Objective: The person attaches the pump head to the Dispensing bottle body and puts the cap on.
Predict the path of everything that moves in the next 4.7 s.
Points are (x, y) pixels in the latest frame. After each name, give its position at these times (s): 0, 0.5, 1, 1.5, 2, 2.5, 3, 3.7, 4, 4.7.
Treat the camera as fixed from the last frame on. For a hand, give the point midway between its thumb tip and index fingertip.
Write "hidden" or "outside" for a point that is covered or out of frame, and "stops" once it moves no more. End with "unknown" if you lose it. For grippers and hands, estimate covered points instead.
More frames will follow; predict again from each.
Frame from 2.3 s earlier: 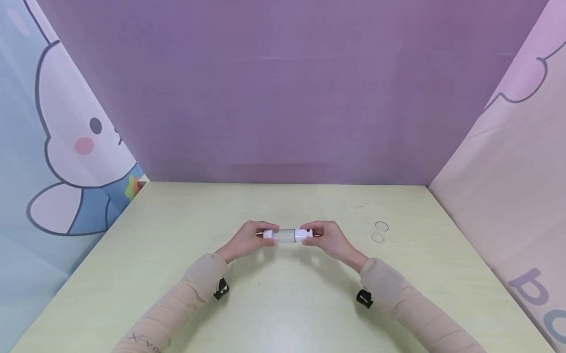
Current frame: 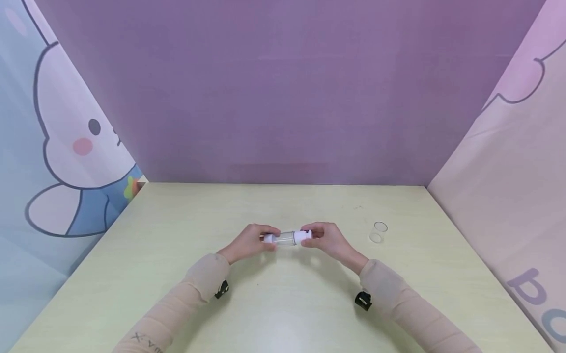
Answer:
right hand: (299, 237) (309, 232) (331, 227) (349, 221) (371, 216) (387, 217) (391, 224) (381, 232) (376, 232) (374, 231)

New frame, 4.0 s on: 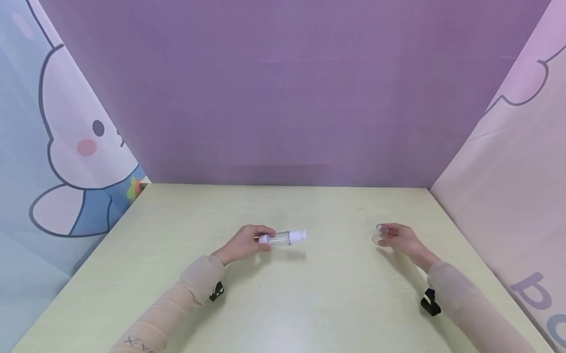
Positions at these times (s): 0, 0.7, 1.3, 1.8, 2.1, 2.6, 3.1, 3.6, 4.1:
clear plastic cap: (379, 234) (378, 234) (379, 231) (378, 225) (374, 221) (369, 216) (363, 213) (357, 212) (346, 211)
right hand: (378, 234) (376, 234) (375, 229) (375, 223) (372, 220) (367, 214) (360, 212) (355, 211) (344, 209)

